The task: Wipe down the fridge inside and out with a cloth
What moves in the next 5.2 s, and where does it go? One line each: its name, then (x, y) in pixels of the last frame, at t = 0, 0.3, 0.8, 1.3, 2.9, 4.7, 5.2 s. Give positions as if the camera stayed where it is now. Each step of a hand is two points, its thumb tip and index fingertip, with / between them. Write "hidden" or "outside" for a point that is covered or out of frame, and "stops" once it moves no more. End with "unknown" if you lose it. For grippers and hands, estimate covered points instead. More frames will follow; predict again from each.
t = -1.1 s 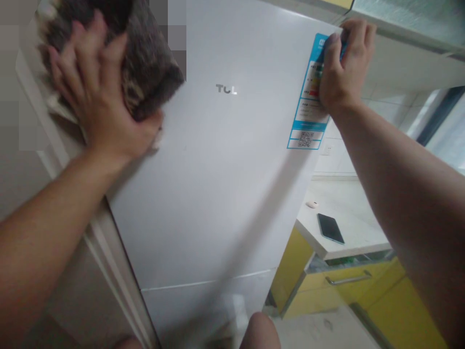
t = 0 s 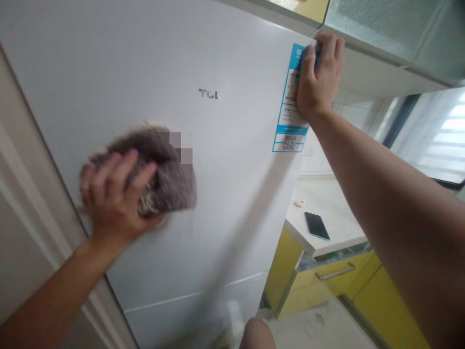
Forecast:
gray-brown cleaning cloth: (142, 174) (144, 66) (172, 103) (177, 121) (225, 37) (274, 43) outside
left hand: (168, 202)/(151, 165) (186, 117)/(150, 52) (210, 153)/(184, 102) (207, 161)/(190, 119) (251, 55)/outside unknown
right hand: (310, 48)/(305, 52) (310, 48)/(304, 51) (309, 49)/(305, 49) (310, 48)/(305, 49) (317, 44)/(306, 47) (245, 26)/outside outside

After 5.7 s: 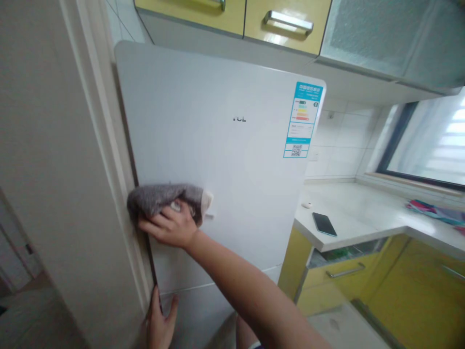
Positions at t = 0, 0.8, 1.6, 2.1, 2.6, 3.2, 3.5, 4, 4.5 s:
gray-brown cleaning cloth: (169, 206) (200, 184) (179, 135) (181, 269) (158, 160) (217, 239) (190, 278) (176, 233) (218, 208)
left hand: (174, 294)/(158, 285) (201, 245)/(181, 228) (206, 125)/(172, 84) (199, 271)/(212, 264) (187, 156)/(175, 139) (235, 245)/(240, 244) (204, 292)/(210, 288) (190, 240)/(204, 238) (235, 218)/(244, 211)
right hand: (153, 226)/(138, 227) (191, 210)/(182, 191) (272, 196)/(286, 179) (273, 197)/(285, 181) (273, 197)/(285, 181) stops

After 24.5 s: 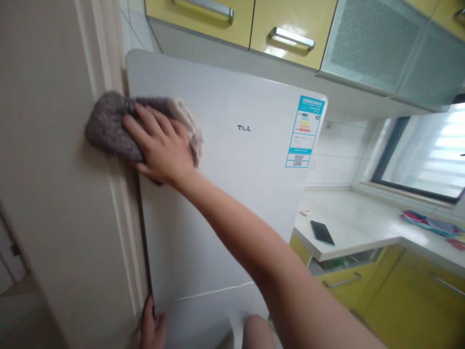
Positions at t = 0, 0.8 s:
gray-brown cleaning cloth: (144, 131) (185, 206)
right hand: (134, 158)/(132, 118) (271, 188)/(291, 169)

